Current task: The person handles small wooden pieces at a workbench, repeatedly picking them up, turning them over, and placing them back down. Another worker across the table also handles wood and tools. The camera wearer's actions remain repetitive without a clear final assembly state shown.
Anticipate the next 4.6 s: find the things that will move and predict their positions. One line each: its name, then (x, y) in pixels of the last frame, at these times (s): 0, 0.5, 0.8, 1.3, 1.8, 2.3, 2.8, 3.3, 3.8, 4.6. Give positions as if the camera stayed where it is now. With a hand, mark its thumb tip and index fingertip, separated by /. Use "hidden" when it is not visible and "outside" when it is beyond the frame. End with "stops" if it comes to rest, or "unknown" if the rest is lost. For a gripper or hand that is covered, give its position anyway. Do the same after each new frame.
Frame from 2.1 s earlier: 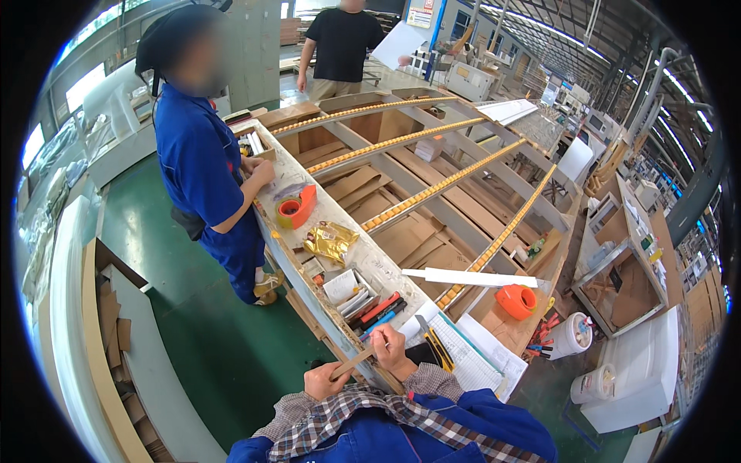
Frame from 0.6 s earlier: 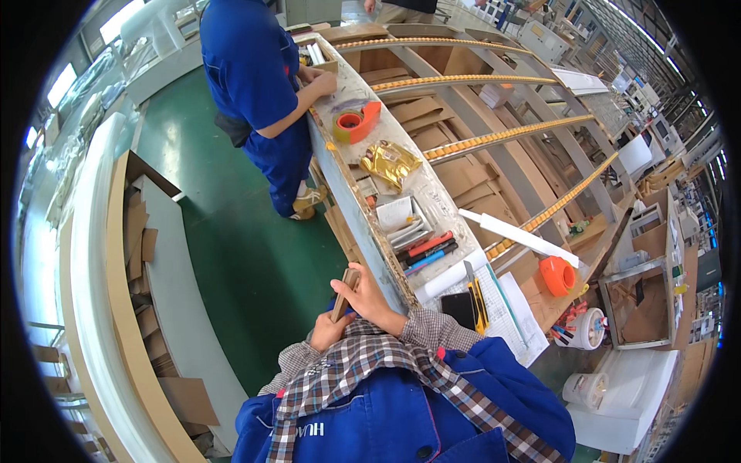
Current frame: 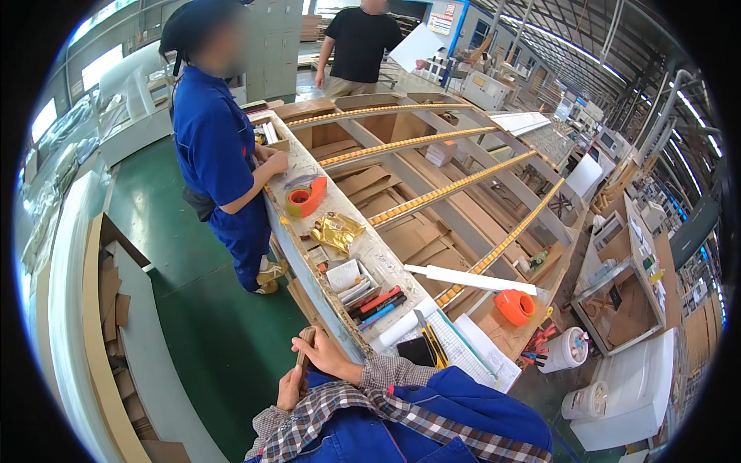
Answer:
bundle of brown cardboard strips: (303, 355) (293, 354) (284, 350) (292, 353) (294, 356) (286, 356) (285, 361) (281, 369) stops
left hand: (295, 365)/(306, 377) (285, 362)/(297, 375) (273, 349)/(286, 354) (279, 357)/(294, 371) (286, 363)/(297, 377) (301, 372)/(300, 380) (267, 359)/(293, 358) (267, 363)/(296, 356) (266, 364)/(296, 356) (264, 356)/(285, 348)
right hand: (295, 341)/(302, 337) (289, 337)/(297, 326) (285, 328)/(294, 318) (287, 342)/(295, 317) (288, 348)/(295, 324) (281, 351)/(281, 325) (283, 352)/(278, 327) (283, 379)/(270, 336) (286, 381)/(268, 345) (280, 378)/(265, 353)

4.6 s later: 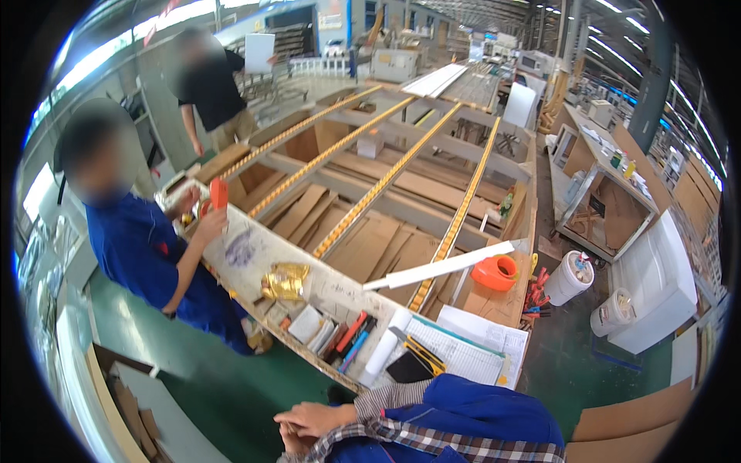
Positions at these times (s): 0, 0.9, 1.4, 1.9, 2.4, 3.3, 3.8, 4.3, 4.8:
bundle of brown cardboard strips: (294, 427) (303, 410) (296, 412) (299, 415) (301, 414) (306, 401) (300, 399) (303, 404) (303, 404)
left hand: (275, 421)/(292, 405) (316, 424)/(322, 410) (267, 432)/(283, 423) (285, 428)/(293, 427) (284, 424)/(302, 423) (306, 414)/(324, 421) (298, 411)/(320, 412) stops
right hand: (299, 435)/(274, 419) (290, 407)/(278, 385) (289, 400)/(286, 383) (290, 413)/(285, 390) (290, 407)/(288, 385) (293, 399)/(292, 377) stops

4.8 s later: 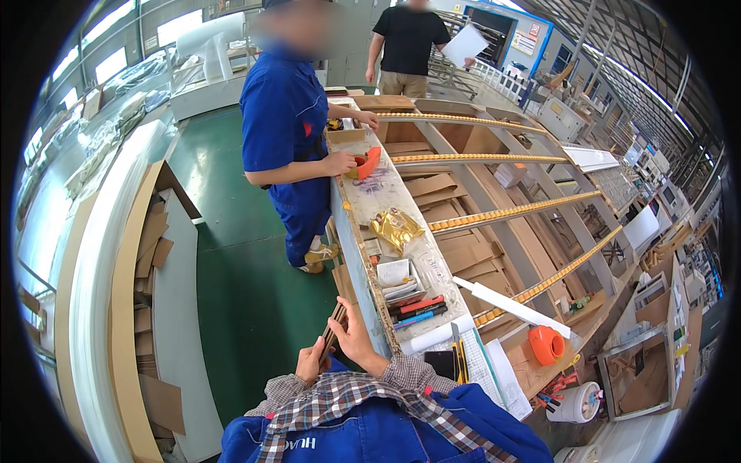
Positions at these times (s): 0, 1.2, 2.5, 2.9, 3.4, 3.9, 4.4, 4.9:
bundle of brown cardboard strips: (330, 332) (329, 331) (329, 328) (311, 342) (315, 357) (313, 365) (325, 358) (347, 335)
left hand: (319, 337)/(333, 353) (316, 337)/(324, 349) (309, 337)/(315, 342) (294, 350)/(302, 355) (294, 357)/(305, 367) (282, 340)/(286, 350) (291, 336)/(297, 332) (345, 317)/(339, 306)
right hand: (331, 322)/(339, 299) (333, 321)/(342, 302) (331, 317)/(345, 304) (316, 328)/(327, 317) (319, 338)/(328, 340) (340, 358)/(331, 364) (356, 347)/(342, 354) (374, 336)/(352, 348)

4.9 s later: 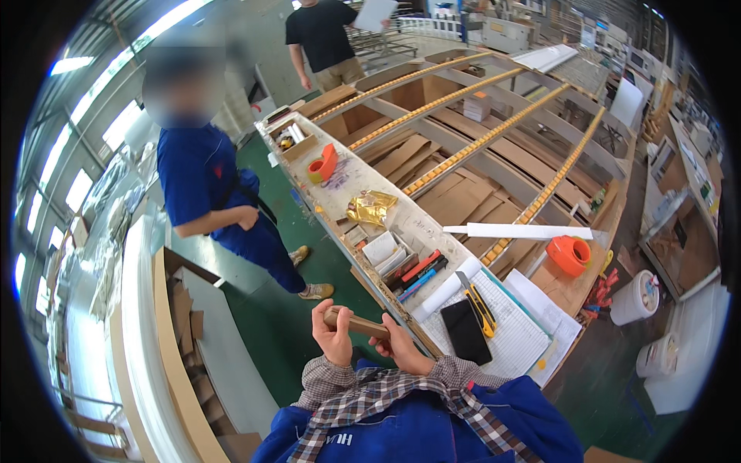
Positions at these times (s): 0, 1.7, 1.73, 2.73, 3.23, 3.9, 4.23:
bundle of brown cardboard strips: (358, 324) (406, 290) (408, 290) (384, 299) (399, 297) (396, 301) (400, 303)
left hand: (343, 309)/(335, 302) (392, 287)/(410, 287) (394, 285)/(413, 284) (336, 264)/(353, 273) (382, 257)/(385, 254) (378, 269)/(385, 267) (393, 264)/(383, 256)
right hand: (386, 316)/(373, 334) (402, 302)/(398, 328) (405, 301)/(401, 327) (396, 313)/(403, 304) (404, 313)/(412, 306) stops

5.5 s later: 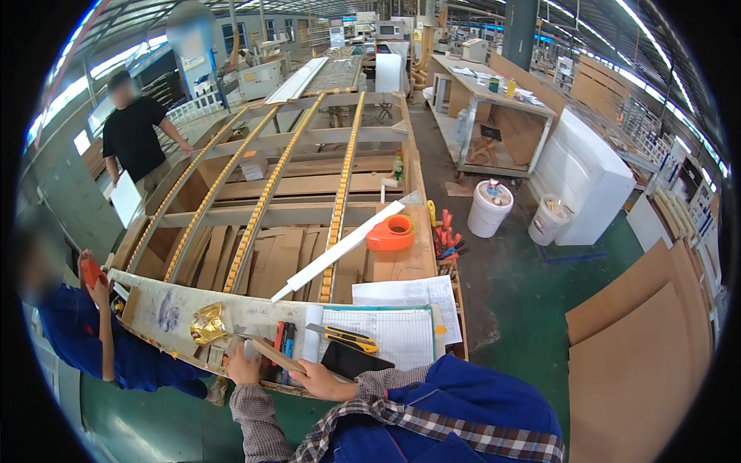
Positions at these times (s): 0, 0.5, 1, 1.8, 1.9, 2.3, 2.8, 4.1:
bundle of brown cardboard strips: (278, 357) (279, 357) (282, 358) (283, 332) (288, 339) (296, 326) (280, 302) (280, 292)
left hand: (254, 356)/(242, 343) (257, 352)/(253, 340) (259, 352)/(256, 341) (261, 347)/(259, 342) (264, 344)/(260, 340) (264, 340)/(264, 340) (263, 346)/(259, 337) (268, 345)/(263, 340)
right hand: (290, 372)/(292, 369) (292, 374)/(294, 371) (295, 374)/(297, 375) (299, 353)/(303, 351) (299, 361)/(305, 360) (304, 358)/(310, 358) (287, 326)/(294, 334) (284, 314)/(292, 326)

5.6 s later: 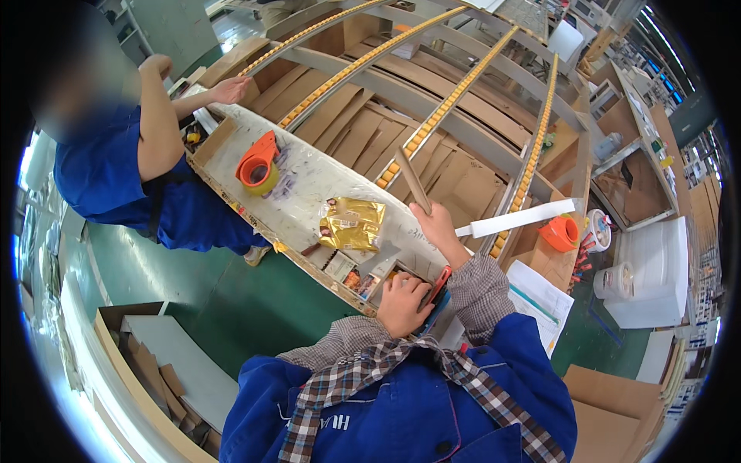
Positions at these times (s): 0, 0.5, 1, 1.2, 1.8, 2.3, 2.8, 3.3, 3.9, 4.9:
bundle of brown cardboard strips: (413, 183) (407, 168) (435, 166) (437, 166) (442, 161) (438, 166) (428, 176) (423, 194) (416, 261) (404, 265)
left hand: (431, 306)/(429, 287) (431, 318)/(433, 295) (431, 321)/(434, 297) (433, 320)/(433, 298) (435, 320)/(435, 297) (438, 317)/(437, 295) (440, 309)/(436, 291) (435, 294)/(433, 283) (419, 287)/(418, 279) (405, 279)/(399, 278)
right hand: (413, 205)/(416, 209) (406, 187)/(412, 194) (429, 181)/(434, 193) (430, 183)/(435, 196) (433, 178)/(437, 190) (431, 186)/(433, 199) (426, 192)/(428, 201) (421, 220)/(421, 230) (424, 288)/(424, 265) (418, 286)/(411, 263)

